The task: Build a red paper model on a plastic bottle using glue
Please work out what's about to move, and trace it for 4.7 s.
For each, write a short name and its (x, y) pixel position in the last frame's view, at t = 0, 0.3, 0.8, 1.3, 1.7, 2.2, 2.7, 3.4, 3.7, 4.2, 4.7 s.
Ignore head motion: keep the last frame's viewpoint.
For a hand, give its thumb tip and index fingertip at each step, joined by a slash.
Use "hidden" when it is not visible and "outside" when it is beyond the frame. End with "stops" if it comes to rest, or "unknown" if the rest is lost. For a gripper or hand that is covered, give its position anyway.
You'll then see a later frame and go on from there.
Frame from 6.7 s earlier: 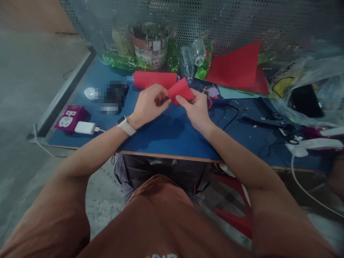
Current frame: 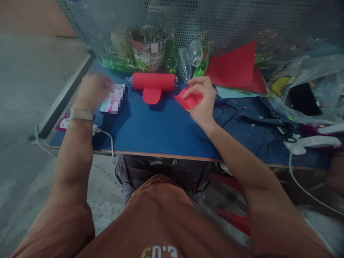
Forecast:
small piece of red paper: (188, 99) (188, 99) (184, 98) (177, 105) (180, 97) (180, 98) stops
left hand: (110, 82)/(109, 84) (108, 82)/(110, 84) (175, 92)/(172, 90) (165, 99)/(168, 98) (169, 104)/(168, 95) (168, 100)/(169, 99) (166, 100)/(168, 102) (166, 102)/(167, 104) (166, 103)/(167, 105) (164, 103)/(165, 104) (165, 101)/(166, 102)
right hand: (179, 92)/(181, 93) (179, 92)/(181, 94) (178, 95)/(177, 93) (171, 106)/(174, 107) (174, 97)/(175, 99) (171, 98)/(175, 94) (168, 102)/(174, 98) (165, 104)/(176, 105) (166, 103)/(175, 105) (166, 105)/(175, 105) (169, 103)/(172, 99)

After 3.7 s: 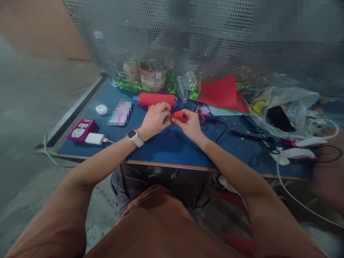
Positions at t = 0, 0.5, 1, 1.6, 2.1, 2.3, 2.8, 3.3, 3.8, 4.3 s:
left hand: (168, 118)/(168, 119) (166, 118)/(167, 119) (167, 116)/(167, 117) (166, 118)/(167, 119) (167, 117)/(167, 119) (168, 117)/(168, 118) (165, 116)/(165, 118) (164, 116)/(164, 118) (165, 118)/(164, 119) (171, 108)/(165, 114)
right hand: (169, 118)/(176, 120) (169, 119)/(176, 119) (171, 118)/(173, 115) (171, 119)/(173, 116) (171, 120)/(172, 116) (171, 119)/(172, 118) (168, 123)/(168, 121) (168, 120)/(168, 124) (169, 117)/(174, 124) (173, 114)/(174, 118)

